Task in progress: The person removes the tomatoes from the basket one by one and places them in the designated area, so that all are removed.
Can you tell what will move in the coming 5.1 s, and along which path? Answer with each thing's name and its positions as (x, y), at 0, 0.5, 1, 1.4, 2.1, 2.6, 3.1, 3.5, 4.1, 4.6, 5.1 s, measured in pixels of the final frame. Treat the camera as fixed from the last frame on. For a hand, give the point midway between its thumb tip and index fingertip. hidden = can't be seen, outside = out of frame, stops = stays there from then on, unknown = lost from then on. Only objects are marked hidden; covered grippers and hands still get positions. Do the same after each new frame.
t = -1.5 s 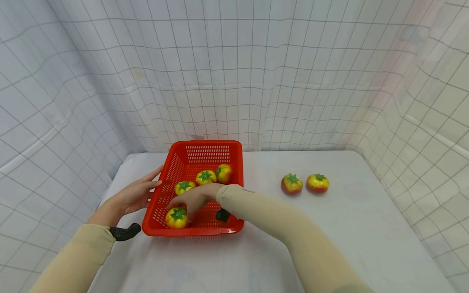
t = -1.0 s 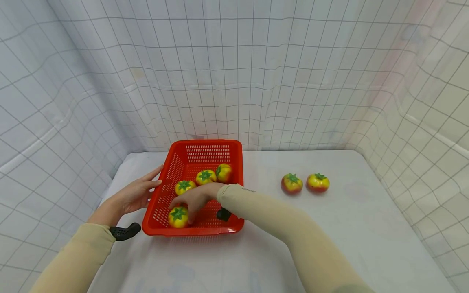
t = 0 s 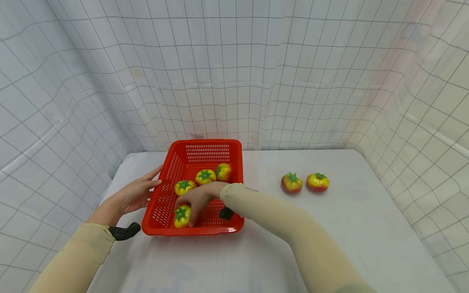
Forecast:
yellow-red tomato: (183, 216) (188, 206) (206, 188) (220, 174) (252, 159) (269, 158) (293, 159) (313, 160) (333, 165) (342, 169) (345, 175)
right hand: (175, 220) (179, 209) (197, 190) (212, 175) (242, 160) (260, 159) (283, 159) (304, 159) (326, 164) (334, 168) (336, 174)

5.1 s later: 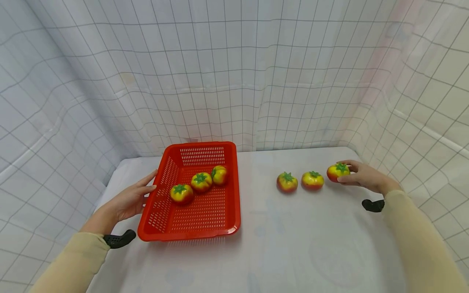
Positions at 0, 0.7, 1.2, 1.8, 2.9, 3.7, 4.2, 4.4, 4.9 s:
yellow-red tomato: (339, 173) (338, 179) stops
right hand: (330, 172) (330, 178) (330, 179) (330, 179) (331, 179) (340, 167) (314, 160) (299, 160) (266, 157)

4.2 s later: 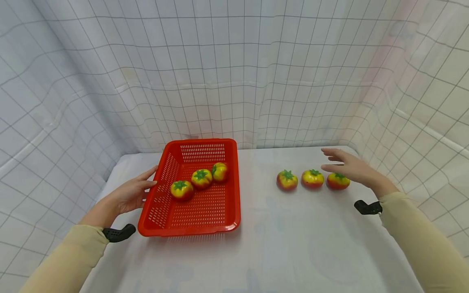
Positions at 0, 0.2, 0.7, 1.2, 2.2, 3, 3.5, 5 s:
yellow-red tomato: (220, 172) (220, 172) (220, 172) (220, 172) (220, 172) (219, 172) (219, 173) (214, 162)
right hand: (315, 159) (300, 158) (266, 155) (234, 155) (207, 161) (207, 166) (207, 172) (205, 164)

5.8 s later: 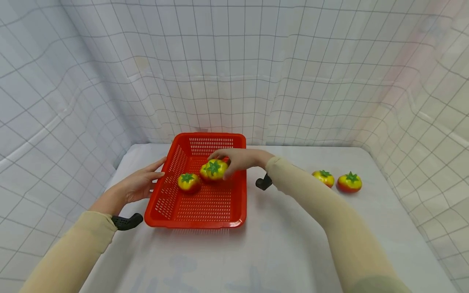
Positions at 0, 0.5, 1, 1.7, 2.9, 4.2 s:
yellow-red tomato: (216, 169) (225, 163) (244, 159) (273, 165) (302, 191) (300, 209)
right hand: (209, 169) (217, 163) (236, 159) (266, 165) (296, 190) (293, 207)

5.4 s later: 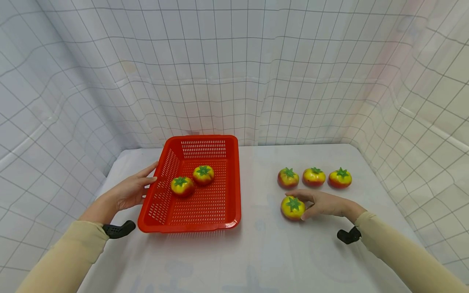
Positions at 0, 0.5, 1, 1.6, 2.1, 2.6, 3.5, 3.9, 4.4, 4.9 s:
right hand: (287, 206) (287, 205) (288, 205) (300, 202) (293, 175) (260, 173) (215, 161) (204, 157) (194, 158) (190, 165)

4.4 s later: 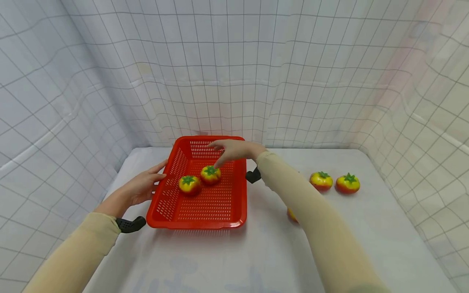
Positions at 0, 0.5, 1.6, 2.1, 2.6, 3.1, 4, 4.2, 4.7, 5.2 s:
yellow-red tomato: (210, 175) (210, 175) (210, 175) (209, 175) (209, 175) (208, 173) (211, 164) (212, 166) (222, 170) (241, 168)
right hand: (202, 158) (198, 165) (202, 171) (202, 173) (201, 174) (201, 172) (204, 164) (206, 165) (215, 169) (233, 169)

